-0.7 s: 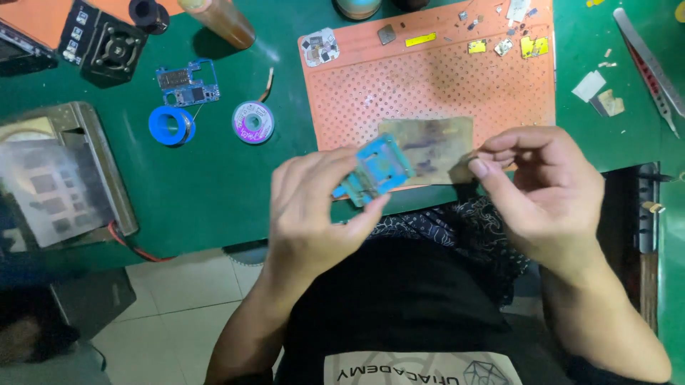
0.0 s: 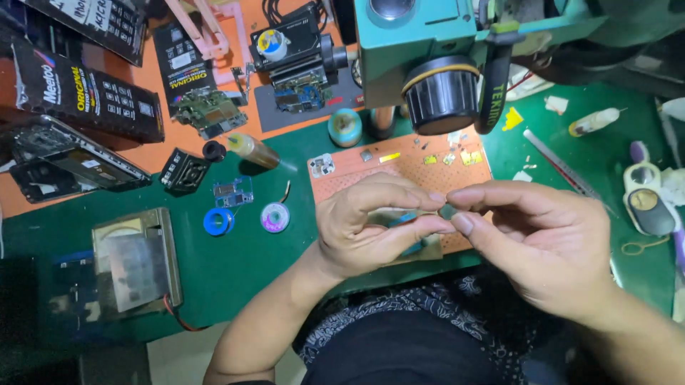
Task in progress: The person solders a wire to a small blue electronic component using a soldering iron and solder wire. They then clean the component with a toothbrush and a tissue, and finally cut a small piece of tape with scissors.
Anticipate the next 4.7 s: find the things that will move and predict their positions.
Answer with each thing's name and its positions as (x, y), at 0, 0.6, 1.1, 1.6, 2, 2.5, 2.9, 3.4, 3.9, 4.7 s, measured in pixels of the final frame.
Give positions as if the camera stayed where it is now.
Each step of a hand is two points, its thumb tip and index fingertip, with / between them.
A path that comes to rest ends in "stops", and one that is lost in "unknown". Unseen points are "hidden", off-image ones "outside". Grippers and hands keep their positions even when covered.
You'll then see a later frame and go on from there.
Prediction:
small dark square chip: (447, 212) (438, 206) (436, 207) (435, 211) (433, 208) (426, 219) (432, 224) stops
left hand: (448, 229)/(421, 197) (434, 216)/(397, 179) (433, 220)/(397, 181) (432, 219)/(397, 184) (425, 212)/(389, 176) (412, 223)/(386, 190) (418, 228)/(396, 196) (430, 234)/(404, 187) (419, 223)/(408, 187) (418, 220)/(411, 187)
right hand: (459, 223)/(460, 199) (454, 219)/(454, 199) (451, 221)/(452, 201) (452, 223)/(450, 206) (449, 215)/(444, 203) (442, 224)/(447, 213) (443, 228)/(444, 220) (457, 229)/(450, 223) (470, 238)/(444, 229) (466, 239)/(442, 230)

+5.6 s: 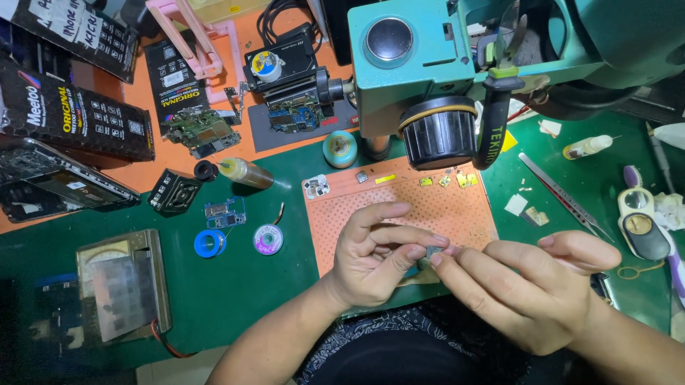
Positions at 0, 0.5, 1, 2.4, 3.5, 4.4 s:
small dark square chip: (432, 253) (428, 245) (424, 248) (401, 261) hidden hidden
left hand: (418, 250)/(408, 210) (422, 242)/(397, 187) (368, 239)/(351, 183) (364, 280)/(359, 259) (365, 271)/(367, 245) (392, 291)/(371, 240)
right hand: (475, 277)/(444, 257) (444, 256)/(439, 241) (426, 250)/(438, 251) (406, 280)/(403, 269) (401, 281)/(406, 259) (394, 296)/(410, 262)

